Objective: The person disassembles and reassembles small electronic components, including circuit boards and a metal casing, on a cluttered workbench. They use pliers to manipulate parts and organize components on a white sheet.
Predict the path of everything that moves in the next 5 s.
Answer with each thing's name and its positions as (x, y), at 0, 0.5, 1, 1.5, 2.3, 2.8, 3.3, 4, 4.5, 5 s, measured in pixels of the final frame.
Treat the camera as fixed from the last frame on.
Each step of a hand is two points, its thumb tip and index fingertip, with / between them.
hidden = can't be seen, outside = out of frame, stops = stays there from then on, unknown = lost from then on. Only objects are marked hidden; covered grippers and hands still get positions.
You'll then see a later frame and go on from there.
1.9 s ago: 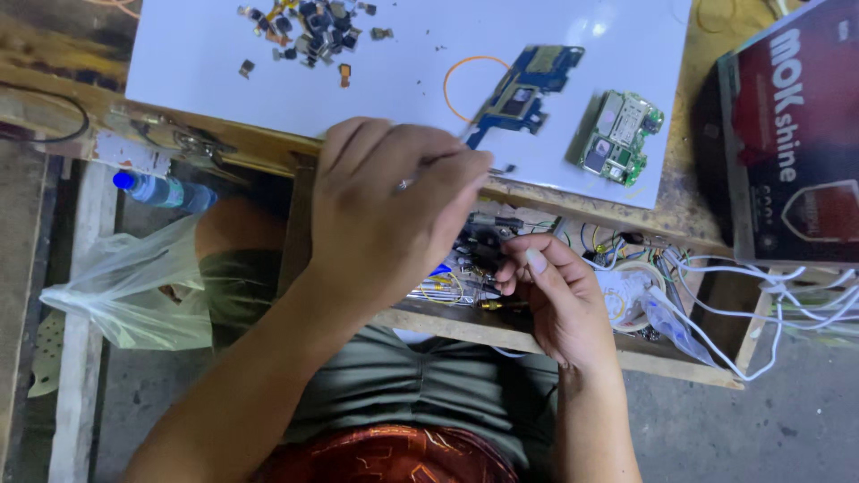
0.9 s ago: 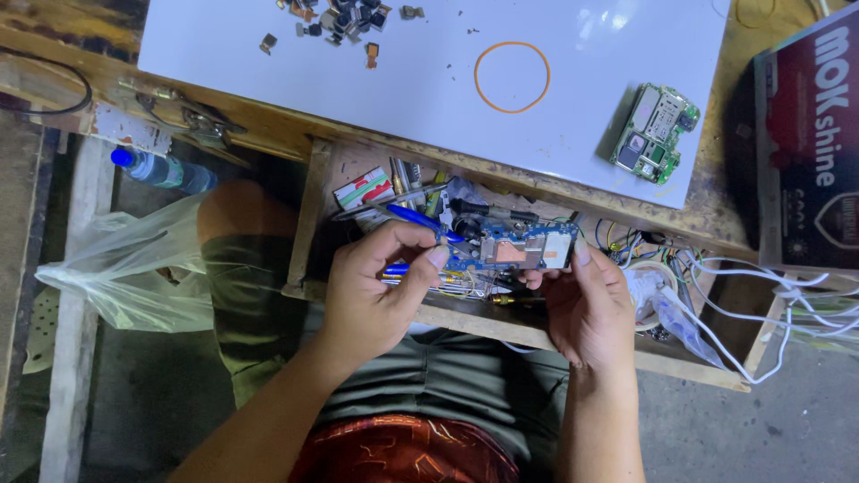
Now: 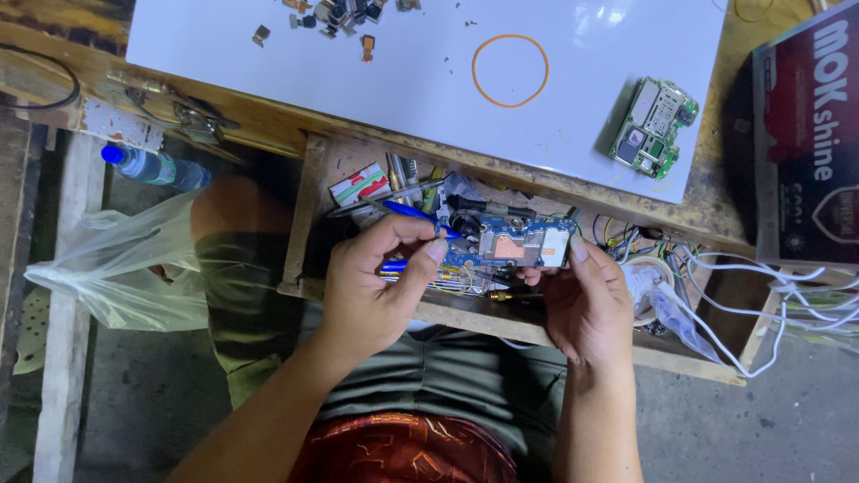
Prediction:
blue circuit board: (510, 246) (508, 245) (503, 246) (504, 246) (510, 244) (510, 244) (510, 244) (514, 258) (533, 291) (568, 281)
blue-handled cutting pliers: (424, 231) (424, 231) (424, 231) (424, 231) (424, 231) (424, 231) (424, 231) (424, 231) (424, 231) (448, 229)
left hand: (440, 248)/(432, 240) (438, 247)/(431, 239) (440, 248)/(433, 237) (441, 247)/(433, 236) (440, 245)/(433, 232) (443, 248)/(435, 235) (443, 248)/(435, 235) (442, 253)/(440, 238) (445, 238)/(437, 208) (431, 263)/(426, 243)
right hand: (580, 249)/(551, 247) (579, 248)/(549, 246) (574, 245)/(549, 247) (574, 248)/(547, 249) (584, 245)/(551, 243) (584, 245)/(553, 243) (584, 244)/(553, 243) (592, 264)/(548, 256) (606, 268)/(538, 247) (647, 280)/(588, 235)

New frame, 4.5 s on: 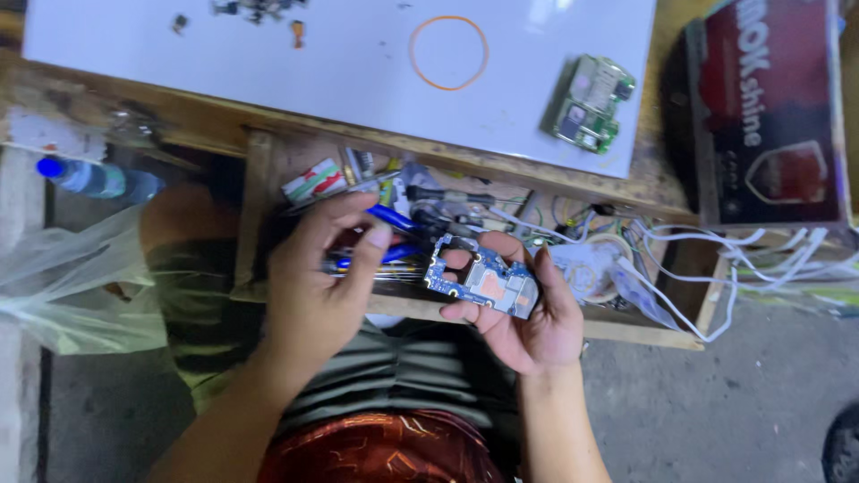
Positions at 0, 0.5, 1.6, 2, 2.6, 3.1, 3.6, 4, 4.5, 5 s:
blue circuit board: (483, 279) (515, 266) (526, 271) (522, 268) (526, 271) (526, 282) (507, 284) stops
blue-handled cutting pliers: (395, 233) (396, 226) (340, 232) (429, 312) (390, 267) (377, 319) (446, 332) (461, 316) (467, 315) (476, 313)
wooden tool drawer: (476, 244) (476, 244) (476, 244) (476, 244) (476, 244) (459, 268) (491, 269) stops
left hand: (389, 236)/(377, 206) (382, 262)/(374, 242) (316, 277)/(344, 273) (443, 342)/(436, 323) (426, 288)/(408, 264) (405, 328)/(389, 314) (470, 379)/(446, 351) (486, 366)/(454, 350) (484, 367)/(459, 345) (489, 360)/(463, 346)
right hand: (551, 249)/(484, 235) (591, 257)/(531, 219) (611, 250)/(538, 226) (596, 243)/(531, 224) (607, 244)/(548, 245) (608, 257)/(539, 250) (581, 259)/(515, 256) (576, 258)/(509, 254) (571, 266)/(513, 262) (563, 270)/(529, 285)

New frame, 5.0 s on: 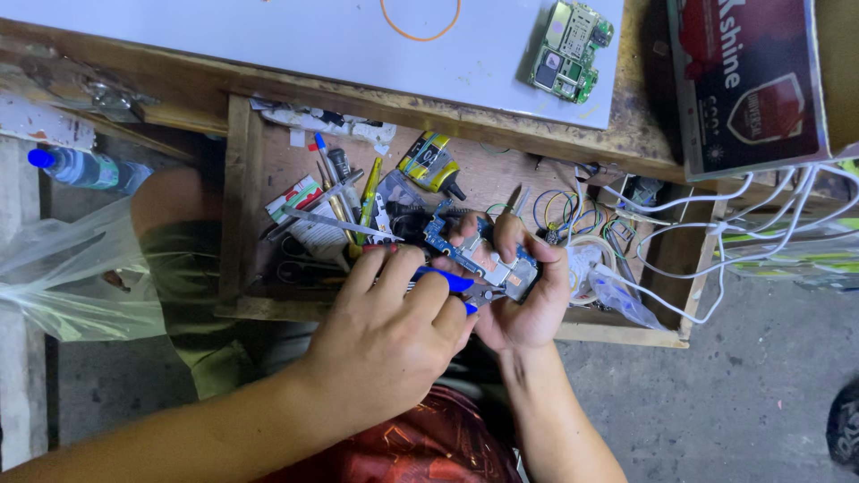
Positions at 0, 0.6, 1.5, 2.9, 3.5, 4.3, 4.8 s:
blue circuit board: (483, 258) (479, 258) (466, 262) (476, 279) (470, 280) (461, 286) (461, 287)
blue-handled cutting pliers: (459, 290) (457, 291) (444, 295) (436, 291) (447, 290) (434, 301) (423, 299)
left hand: (465, 325)/(439, 312) (464, 326)/(437, 312) (450, 331)/(416, 316) (421, 334)/(402, 315) (418, 326)/(402, 316) (430, 342)/(400, 320) (429, 327)/(404, 309)
right hand: (541, 239)/(508, 256) (536, 241)/(508, 262) (522, 240)/(488, 252) (545, 215)/(460, 263) (532, 210)/(444, 257) (476, 233)/(420, 263) (486, 229)/(414, 258)

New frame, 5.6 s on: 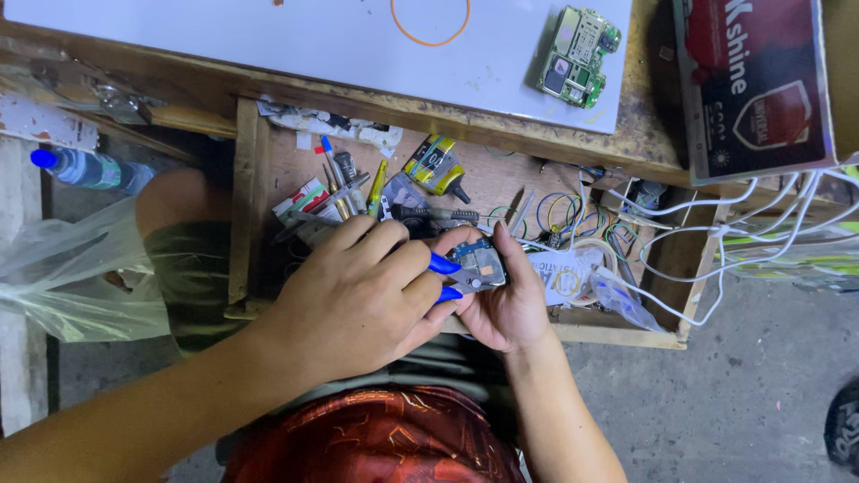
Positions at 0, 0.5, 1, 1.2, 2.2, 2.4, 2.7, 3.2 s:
blue-handled cutting pliers: (446, 278) (442, 283) (426, 291) (423, 290) (451, 271) (451, 274) (452, 273) (444, 282)
left hand: (447, 316)/(419, 293) (445, 316)/(416, 300) (440, 316)/(402, 305) (436, 315)/(400, 303) (456, 313)/(434, 281) (455, 315)/(430, 288) (453, 317)/(427, 291) (451, 315)/(417, 302)
right hand: (507, 224)/(447, 249) (495, 231)/(421, 234) (486, 239)/(424, 246) (488, 238)/(423, 246) (524, 221)/(444, 215) (520, 223)/(442, 216) (517, 220)/(437, 219) (510, 214)/(417, 230)

